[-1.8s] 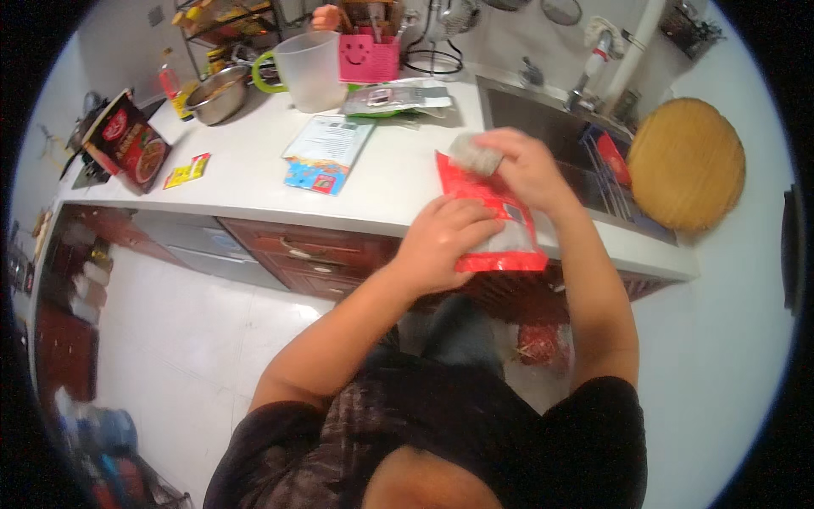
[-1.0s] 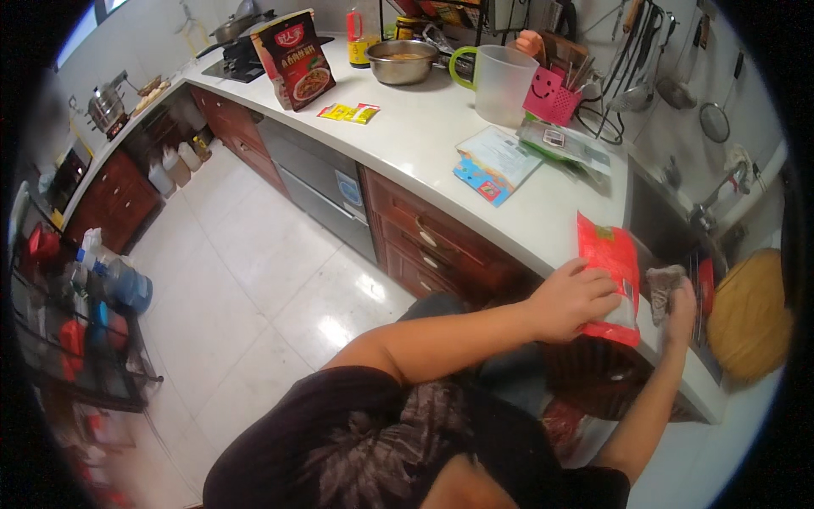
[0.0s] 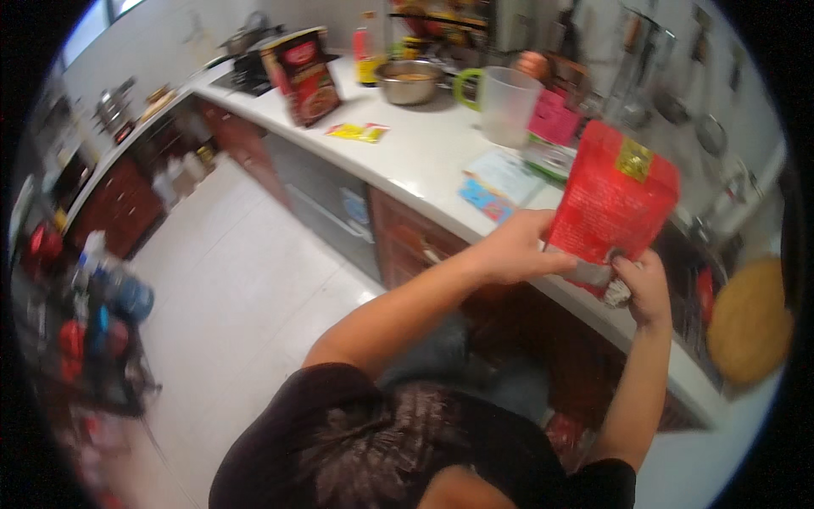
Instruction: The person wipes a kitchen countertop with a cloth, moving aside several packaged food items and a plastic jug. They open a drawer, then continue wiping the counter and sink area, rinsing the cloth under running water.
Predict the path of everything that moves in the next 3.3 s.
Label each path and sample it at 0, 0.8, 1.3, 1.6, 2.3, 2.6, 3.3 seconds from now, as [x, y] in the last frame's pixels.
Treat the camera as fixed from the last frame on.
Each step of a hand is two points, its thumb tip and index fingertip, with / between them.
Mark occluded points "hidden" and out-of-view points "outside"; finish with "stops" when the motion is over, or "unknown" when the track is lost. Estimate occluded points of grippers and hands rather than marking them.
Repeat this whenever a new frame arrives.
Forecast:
red food bag: [610, 206] [365, 59] [447, 63] [445, 63] [453, 91] stops
gray cleaning cloth: [618, 291] [592, 251] stops
left hand: [575, 265]/[577, 238] [367, 101]/[359, 98] [439, 103]/[429, 100] [441, 104]/[429, 106] [359, 120]/[344, 119] [402, 133]/[393, 129] [441, 172]/[431, 161]
right hand: [615, 261]/[609, 240] [607, 217]/[604, 218] [604, 220]/[602, 223] [601, 218]/[599, 220] [605, 215]/[602, 218] [604, 212]/[601, 215] [602, 218]/[598, 221]

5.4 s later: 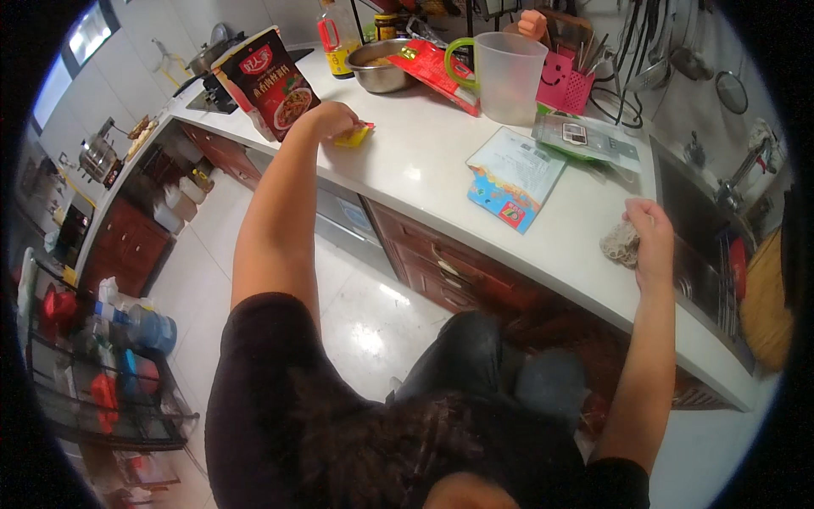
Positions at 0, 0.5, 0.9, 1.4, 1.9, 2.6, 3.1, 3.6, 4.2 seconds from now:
gray cleaning cloth: [621, 244] [623, 242] [477, 327] [447, 301] hidden hidden hidden hidden [510, 355]
small yellow seasoning sachets: [355, 134] [351, 138] [325, 228] [307, 268] [338, 243] [390, 266] [401, 245] hidden hidden
red-brown wooden drawer: [454, 261] [454, 261] [454, 261] [442, 251] [416, 307] [421, 320] [431, 300] [442, 245] [443, 252]
left hand: [356, 131]/[357, 127] [342, 129]/[337, 126] [309, 215]/[303, 212] [289, 255]/[283, 253] [328, 219]/[322, 217] [395, 227]/[392, 226] [382, 224]/[382, 215] [367, 275]/[363, 266] [506, 266]/[512, 220]
right hand: [630, 205]/[629, 211] [635, 202]/[634, 203] [469, 309]/[462, 282] [446, 274]/[453, 262] [421, 336]/[416, 311] [411, 347]/[409, 322] [423, 329]/[416, 302] [451, 272]/[444, 251] [506, 339]/[505, 311]

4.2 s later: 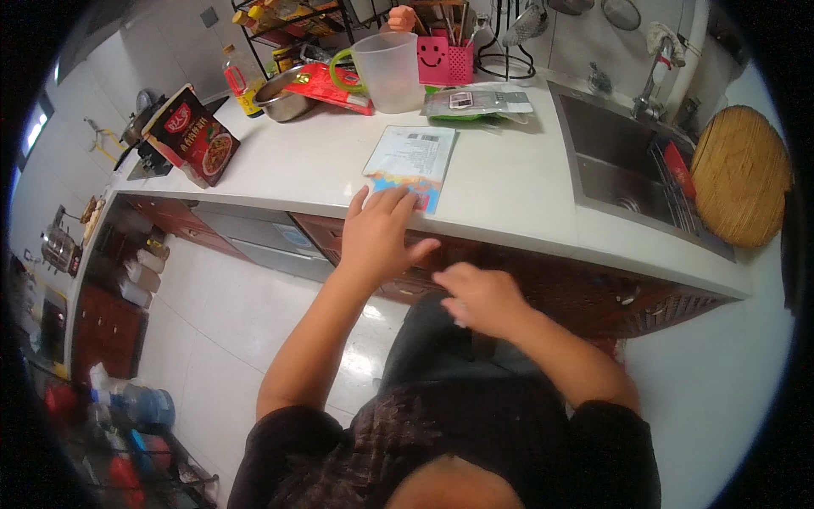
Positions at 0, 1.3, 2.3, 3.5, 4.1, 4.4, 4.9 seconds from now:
gray cleaning cloth: [458, 318] [608, 208] [527, 162] [608, 192] [559, 222] [544, 217] [575, 193]
blue and white spice packet: [408, 165] [585, 215] [520, 202] stops
left hand: [424, 238]/[415, 195] [560, 256]/[579, 254] [500, 243]/[511, 224] [500, 243]/[514, 223] [499, 243]/[513, 224] [500, 241]/[514, 221] [510, 260]/[519, 212]
right hand: [450, 305]/[439, 279] [627, 237]/[611, 214] [540, 171]/[528, 158] [624, 212]/[610, 190] [577, 232]/[560, 219] [567, 233]/[551, 222] [593, 207]/[582, 189]

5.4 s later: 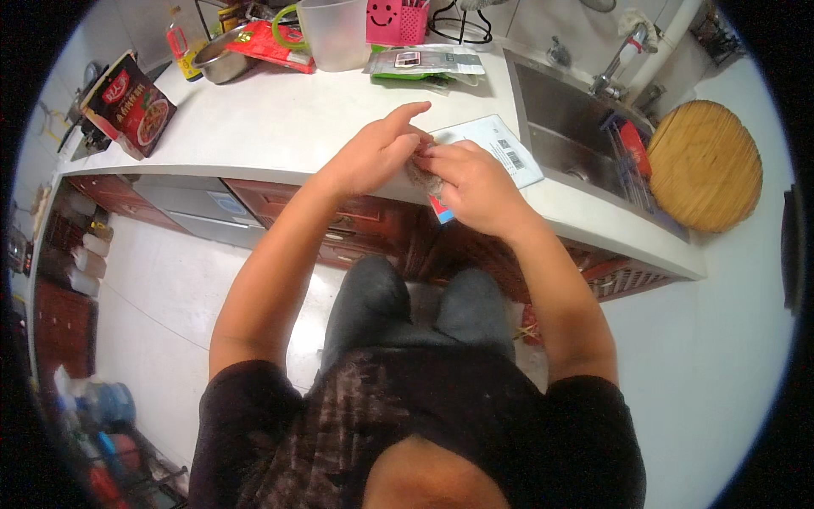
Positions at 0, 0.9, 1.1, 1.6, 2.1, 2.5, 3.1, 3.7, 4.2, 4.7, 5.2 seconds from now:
gray cleaning cloth: [424, 174] [513, 195] [445, 195] [558, 258] [559, 276] [574, 285] [466, 176] [578, 195] [566, 195] [463, 161] [524, 152]
blue and white spice packet: [481, 159] [478, 164] [482, 156] [482, 164] [541, 87] [491, 142] [467, 154] [473, 162] [472, 163] [460, 157] [461, 157]
left hand: [411, 134]/[426, 108] [427, 176]/[447, 158] [423, 174]/[442, 159] [425, 201]/[447, 172] [547, 48]/[534, 49] [454, 95]/[453, 104] [425, 210]/[444, 183] [425, 206]/[445, 185] [428, 211]/[450, 193] [428, 214]/[447, 194] [439, 210]/[452, 190]
right hand: [449, 181]/[428, 165] [528, 223]/[513, 198] [465, 228]/[449, 211] [566, 279]/[562, 264] [565, 295]/[563, 283] [581, 305]/[581, 288] [487, 191]/[464, 166] [589, 217]/[579, 189] [575, 211]/[564, 194] [486, 177]/[466, 156] [523, 171]/[508, 154]

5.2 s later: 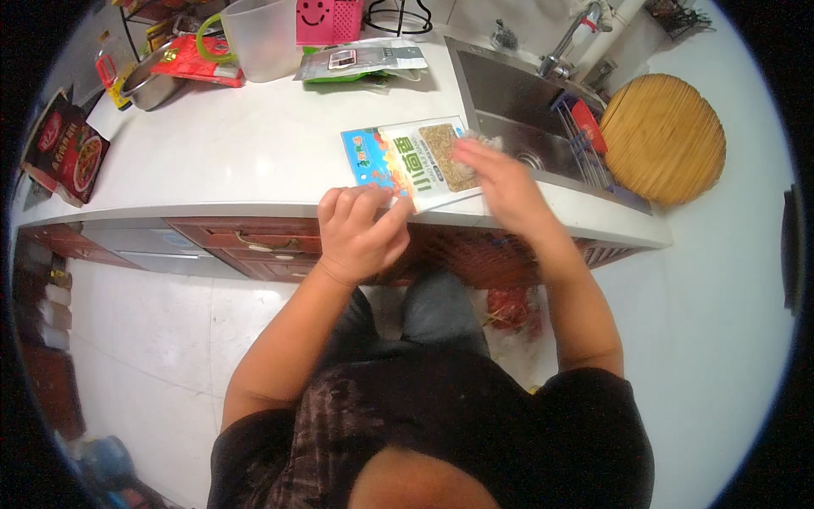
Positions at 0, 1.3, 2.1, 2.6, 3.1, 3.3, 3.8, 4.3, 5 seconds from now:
gray cleaning cloth: [480, 149] [386, 114] [401, 150] [412, 144] [432, 118] [443, 110] [421, 126] [441, 118] [424, 109]
left hand: [395, 222]/[407, 201] [405, 225]/[412, 201] [398, 224]/[408, 201] [400, 224]/[410, 201] [405, 226]/[412, 201] [406, 224]/[413, 199] [407, 224]/[412, 197] [411, 225]/[416, 201] [402, 222]/[414, 196]
right hand: [479, 169]/[462, 152] [399, 113]/[378, 104] [426, 142]/[408, 128] [419, 146]/[416, 137] [420, 129]/[433, 119] [429, 118]/[437, 110] [415, 133]/[427, 122] [432, 123]/[442, 117] [413, 111]/[419, 101]

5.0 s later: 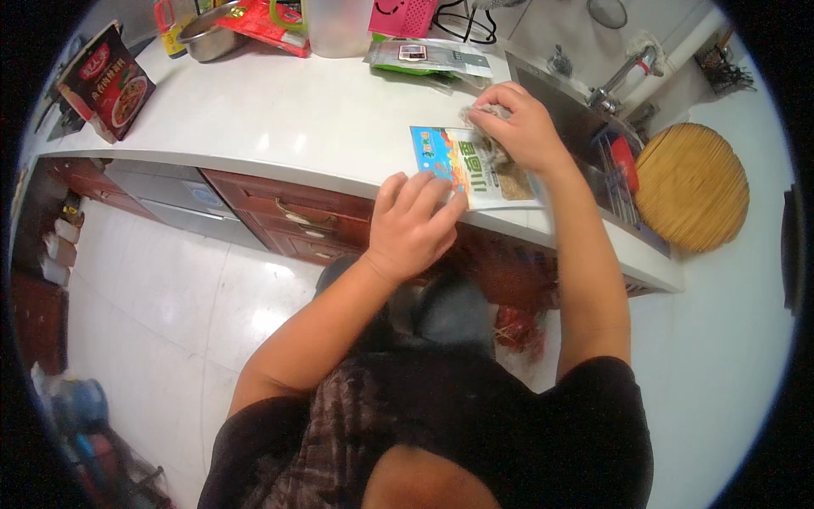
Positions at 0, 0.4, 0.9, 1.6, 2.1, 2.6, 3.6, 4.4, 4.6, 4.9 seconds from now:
gray cleaning cloth: [483, 117] [456, 174] [434, 167] [459, 149] [603, 176] [611, 229] [327, 121] [526, 133] [417, 152] [386, 138]
blue and white spice packet: [474, 167] [472, 163] [470, 156] [466, 162] [486, 168] [491, 166] [218, 30] [164, 358] [182, 355] [195, 370]
left hand: [445, 220]/[463, 197] [445, 219]/[458, 200] [444, 217]/[455, 197] [444, 215]/[457, 195] [448, 214]/[458, 190] [455, 194]/[460, 188] outside [132, 347]/[137, 356] [149, 348]/[152, 357] [167, 357]/[170, 367]
right hand: [474, 117]/[480, 108] [449, 182]/[446, 170] [425, 180]/[422, 166] [456, 149]/[464, 139] [623, 158]/[622, 153] [597, 241]/[607, 226] [317, 168]/[319, 149] [532, 91]/[512, 101] [421, 110]/[425, 101] [382, 158]/[377, 116]

